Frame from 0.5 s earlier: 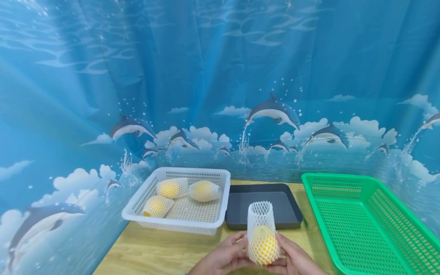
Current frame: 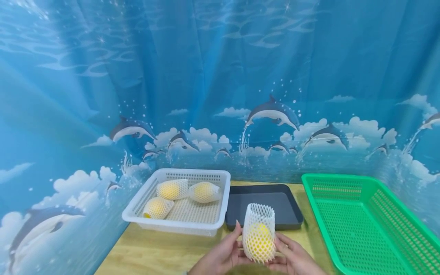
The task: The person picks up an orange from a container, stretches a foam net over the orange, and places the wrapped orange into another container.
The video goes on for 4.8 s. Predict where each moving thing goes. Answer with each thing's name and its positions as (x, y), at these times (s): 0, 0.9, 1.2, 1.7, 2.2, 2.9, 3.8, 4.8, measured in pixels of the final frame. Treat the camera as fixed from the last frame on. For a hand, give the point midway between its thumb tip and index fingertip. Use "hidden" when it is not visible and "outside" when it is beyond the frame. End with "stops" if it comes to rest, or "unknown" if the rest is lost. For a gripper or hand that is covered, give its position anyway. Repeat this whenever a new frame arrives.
yellow-orange fruit: (260, 242) (261, 241) (260, 242) (259, 243) (262, 245) (262, 241) (258, 242) (259, 251)
white foam net sleeve: (260, 233) (261, 239) (260, 241) (259, 243) (261, 244) (262, 243) (258, 244) (258, 251)
left hand: (247, 227) (248, 230) (245, 226) (248, 228) (250, 233) (248, 227) (253, 234) (254, 243)
right hand: (272, 237) (271, 233) (274, 235) (271, 234) (268, 236) (268, 235) (268, 238) (265, 244)

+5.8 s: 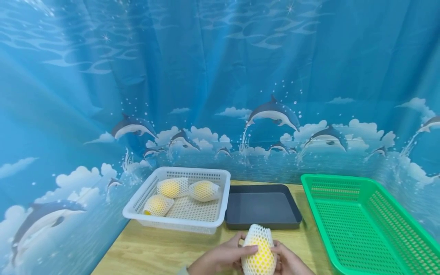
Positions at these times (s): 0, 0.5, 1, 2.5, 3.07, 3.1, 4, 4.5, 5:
yellow-orange fruit: (259, 254) (256, 256) (256, 255) (194, 200) (182, 184) (181, 184) (181, 189) (182, 201) (184, 203)
white foam net sleeve: (259, 253) (256, 254) (256, 253) (193, 198) (181, 184) (181, 184) (180, 187) (182, 199) (185, 201)
left hand: (254, 244) (253, 249) (253, 248) (187, 192) (173, 180) (173, 180) (177, 183) (178, 196) (181, 201)
right hand: (265, 247) (264, 248) (263, 247) (227, 212) (211, 213) (211, 214) (213, 216) stops

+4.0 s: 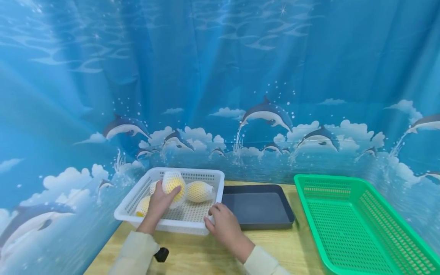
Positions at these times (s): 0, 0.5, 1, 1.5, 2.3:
yellow-orange fruit: (174, 189) (175, 202) stops
white foam net sleeve: (173, 188) (176, 200) (179, 202) stops
left hand: (170, 184) (172, 197) (174, 202) (176, 202) (174, 198)

